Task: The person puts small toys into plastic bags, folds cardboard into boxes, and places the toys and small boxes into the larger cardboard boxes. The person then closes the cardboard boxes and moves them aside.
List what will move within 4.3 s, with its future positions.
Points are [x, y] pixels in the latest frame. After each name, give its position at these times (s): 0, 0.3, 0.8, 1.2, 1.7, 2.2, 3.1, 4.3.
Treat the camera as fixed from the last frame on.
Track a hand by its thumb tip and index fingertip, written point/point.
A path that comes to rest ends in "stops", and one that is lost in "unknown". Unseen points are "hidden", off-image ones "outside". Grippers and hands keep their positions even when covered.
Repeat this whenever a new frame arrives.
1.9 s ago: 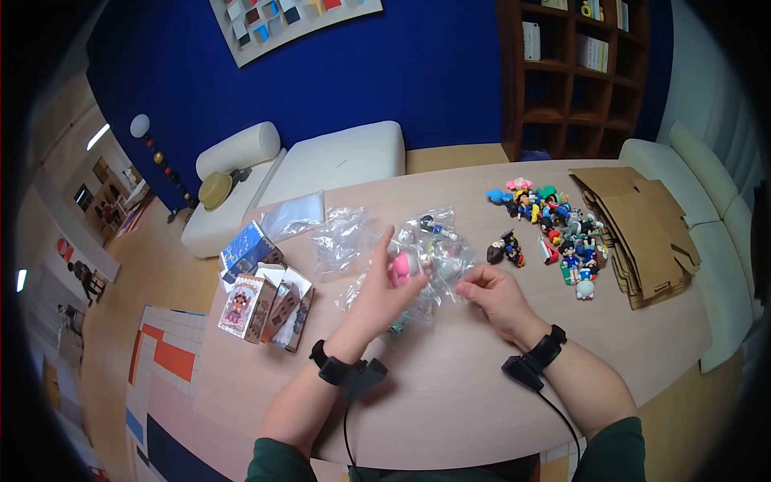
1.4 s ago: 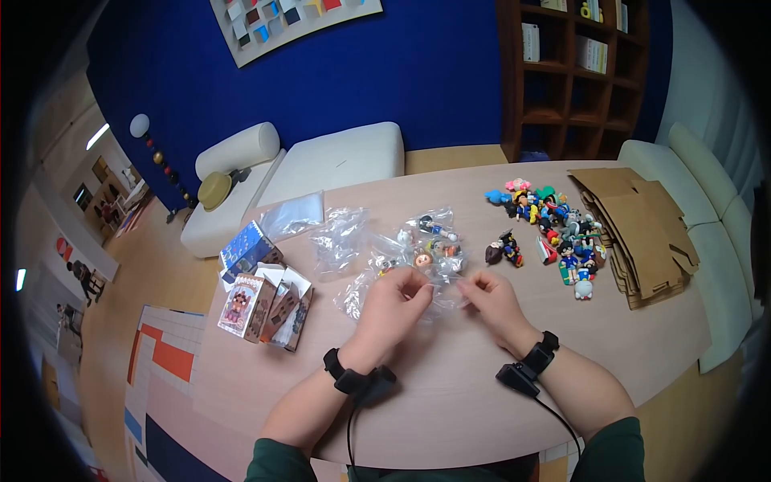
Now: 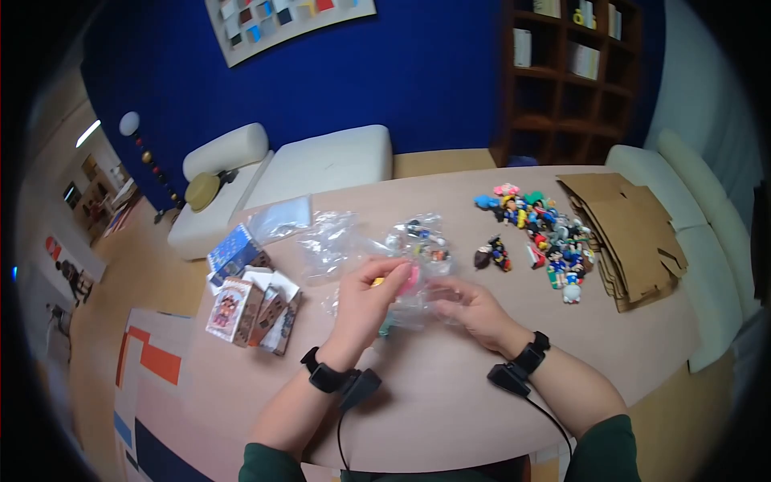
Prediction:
pink toy figure: [408, 278] [411, 294] [423, 291] [441, 273] [466, 274] [487, 276] stops
clear plastic bag: [414, 295] [429, 299] [436, 297] [425, 283] [327, 224] [328, 246] stops
brown toy figure: [412, 267] [412, 267] [412, 267] [412, 267] [412, 267] [412, 267] [422, 303] hidden
clear plastic bag: [400, 281] [400, 281] [400, 281] [400, 281] [400, 281] [400, 281] [399, 275] [389, 249]
left hand: [402, 266]/[406, 264] [411, 276]/[411, 275] [416, 277]/[415, 276] [398, 262]/[397, 265] [322, 245]/[319, 236] [375, 297]/[361, 282] [416, 301]/[404, 268] [422, 314]/[416, 305]
right hand: [436, 303]/[426, 288] [437, 304]/[426, 290] [438, 303]/[432, 292] [460, 275]/[457, 266] [475, 282]/[474, 276] [502, 289]/[499, 282] [447, 298]/[438, 298] [449, 296]/[455, 299]

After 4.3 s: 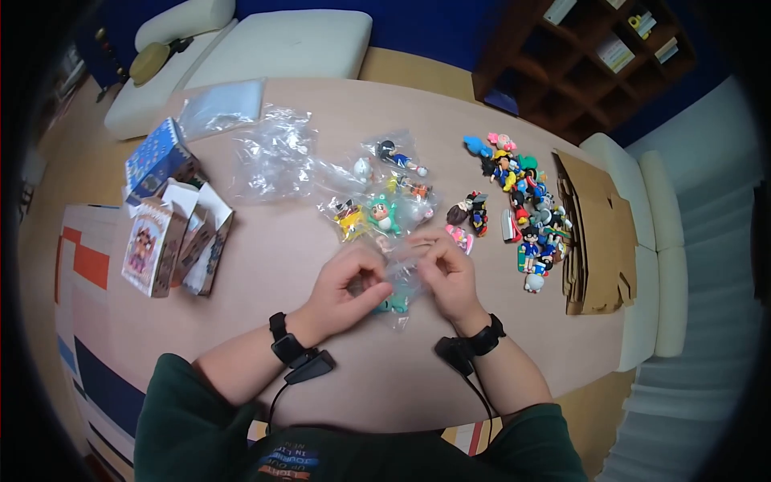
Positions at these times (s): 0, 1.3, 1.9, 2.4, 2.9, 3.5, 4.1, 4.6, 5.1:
brown toy figure: hidden [381, 256] [404, 272] [389, 248] [481, 222] [493, 222] stops
clear plastic bag: [400, 263] [389, 257] [414, 263] [404, 256] [393, 238] [399, 243] [377, 214] [282, 147] [284, 155]
clear plastic bag: [395, 313] [395, 313] [395, 313] [395, 313] [395, 313] [395, 313] [395, 313] [395, 313] [389, 298]
left hand: [386, 283]/[381, 272] [364, 249]/[356, 247] [380, 267]/[363, 261] [369, 251]/[356, 251] [355, 235]/[351, 234] [364, 241]/[360, 238] [312, 216]/[328, 195] [276, 189]/[283, 160] [343, 268]/[334, 259]
right hand: [419, 262]/[426, 268] [410, 267]/[401, 263] [400, 282]/[400, 258] [406, 279]/[409, 262] [478, 237]/[496, 221] [494, 243]/[497, 239] [489, 248]/[464, 241] [479, 248]/[460, 243] [468, 251]/[453, 243]

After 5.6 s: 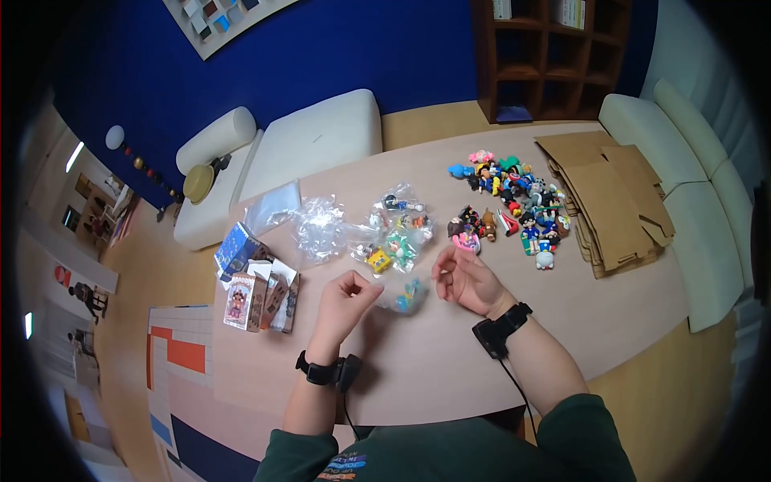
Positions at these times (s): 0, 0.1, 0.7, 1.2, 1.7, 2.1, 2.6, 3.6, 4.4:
teal pony toy: [408, 295] [392, 261] [406, 277] [403, 283] [430, 272] [415, 280] [400, 269] [414, 270] [428, 267]
clear plastic bag: [399, 295] [392, 269] [422, 285] [422, 286] [445, 277] [437, 281] [420, 268] [424, 271] [426, 271]
left hand: [382, 290]/[374, 297] [391, 285]/[377, 292] [421, 282]/[431, 296] [433, 293]/[429, 303] [408, 277]/[403, 262] [403, 285]/[406, 277] [387, 272]/[386, 268] [393, 269]/[388, 270] [403, 278]/[395, 278]
right hand: [462, 261]/[442, 264] [460, 272]/[437, 274] [427, 287]/[415, 263] [429, 293]/[416, 269] [459, 260]/[455, 245] [445, 265]/[441, 247] [442, 267]/[438, 254] [432, 277]/[421, 263] [441, 268]/[432, 256]

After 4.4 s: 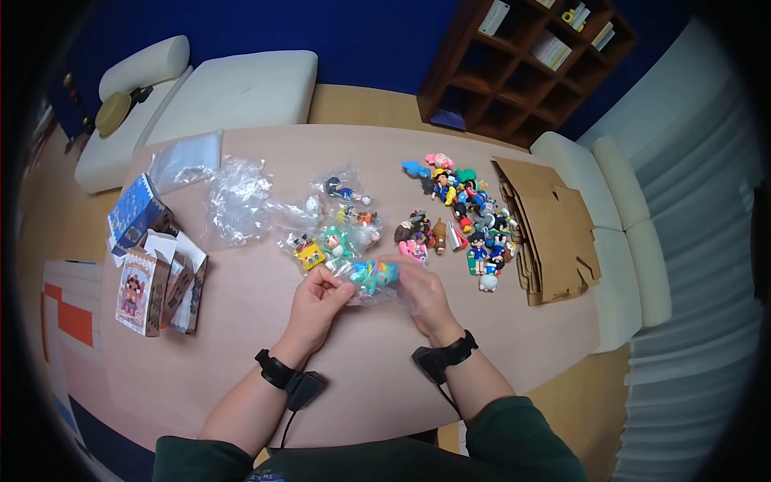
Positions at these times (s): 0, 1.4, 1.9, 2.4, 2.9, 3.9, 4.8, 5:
teal pony toy: [373, 275] [422, 246] [428, 244] stops
clear plastic bag: [377, 282] [350, 263] [347, 264] [242, 163] [266, 214] stops
white toy figure: [312, 206] [312, 206] [312, 206] [312, 206] [312, 206] hidden [364, 293] [342, 280]
clear plastic bag: [295, 213] [295, 213] [295, 213] [295, 213] [295, 213] [356, 298] [381, 286] [362, 271]
left hand: [349, 287]/[338, 285] [322, 271]/[321, 271] [320, 275]/[313, 274] [216, 199]/[216, 196] [269, 232]/[276, 216] [374, 292]/[371, 293] [361, 300]/[369, 296] [344, 283]/[347, 283]
right hand: [394, 281]/[382, 263] [426, 258]/[434, 243] [425, 275]/[405, 280] [448, 266]/[419, 266] [434, 271]/[411, 268] [388, 292]/[383, 274] [427, 269]/[426, 258] [407, 276]/[404, 256]

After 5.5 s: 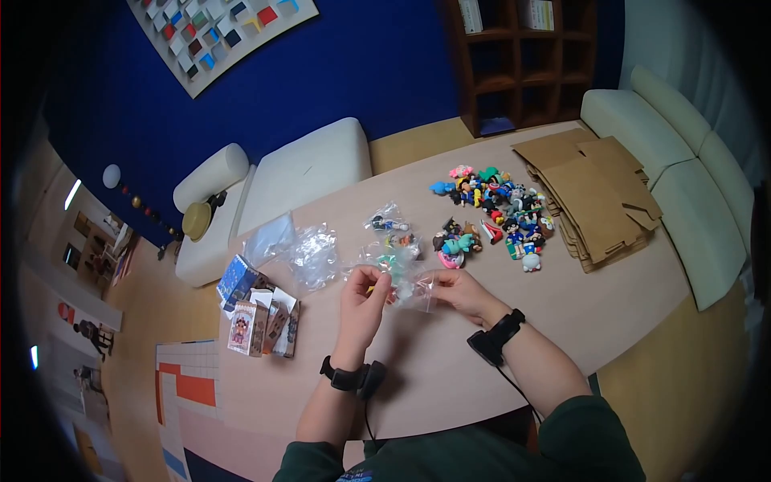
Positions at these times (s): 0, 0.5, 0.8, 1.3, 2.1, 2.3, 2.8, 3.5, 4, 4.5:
white toy figure: [405, 289] [402, 303] [408, 306] [395, 298] [408, 288] [413, 284] [419, 285] [428, 262] stops
clear plastic bag: [412, 290] [411, 296] [413, 298] [407, 287] [408, 288] [404, 280] [402, 278] [317, 249] [309, 256] [309, 256]
yellow SpongeBob toy: [369, 279] [369, 279] [369, 279] [369, 279] [369, 279] [369, 279] [369, 279] [369, 279] [373, 280] [372, 297]
clear plastic bag: [363, 278] [363, 278] [363, 278] [363, 278] [363, 278] [363, 278] [363, 278] [363, 278] [368, 276] [391, 301]
left hand: [386, 276]/[383, 278] [378, 281]/[385, 276] [387, 295]/[402, 289] [383, 287]/[386, 287] [396, 266]/[394, 267] [398, 270]/[397, 271] [385, 274]/[384, 265] [311, 265]/[307, 251] [380, 292]/[370, 275] [357, 290]/[372, 282]
right hand: [425, 291]/[413, 282] [425, 294]/[414, 286] [430, 291]/[420, 284] [424, 284]/[412, 285] [431, 276]/[412, 279] [428, 283]/[415, 271] [426, 286]/[416, 272] [437, 272]/[418, 266] [440, 265]/[421, 261] [425, 282]/[412, 272]

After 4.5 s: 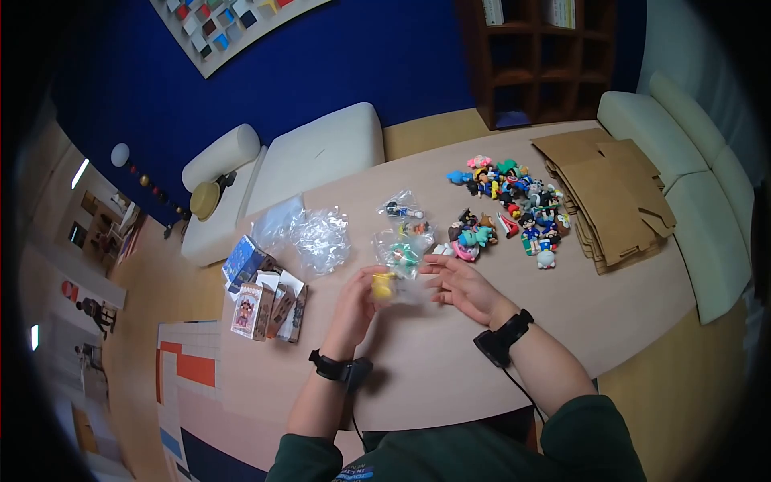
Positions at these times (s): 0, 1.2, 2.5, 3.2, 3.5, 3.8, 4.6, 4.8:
yellow SpongeBob toy: [383, 286] [382, 285] [382, 292] [402, 298] [403, 300] [398, 302] [391, 300] [389, 300]
clear plastic bag: [402, 290] [403, 283] [401, 291] [415, 296] [421, 299] [413, 298] [407, 297] [402, 300]
left hand: [369, 277]/[385, 270] [378, 288]/[378, 272] [382, 286]/[384, 271] [392, 289]/[400, 283] [392, 288]/[398, 282] [388, 290]/[390, 286] [390, 294]/[387, 290] [388, 292]/[384, 288]
right hand: [440, 273]/[426, 262] [434, 277]/[423, 279] [434, 294]/[420, 286] [429, 293]/[420, 287] [423, 299]/[419, 287] [424, 301]/[418, 288] [425, 301]/[421, 294] [421, 310]/[418, 294]

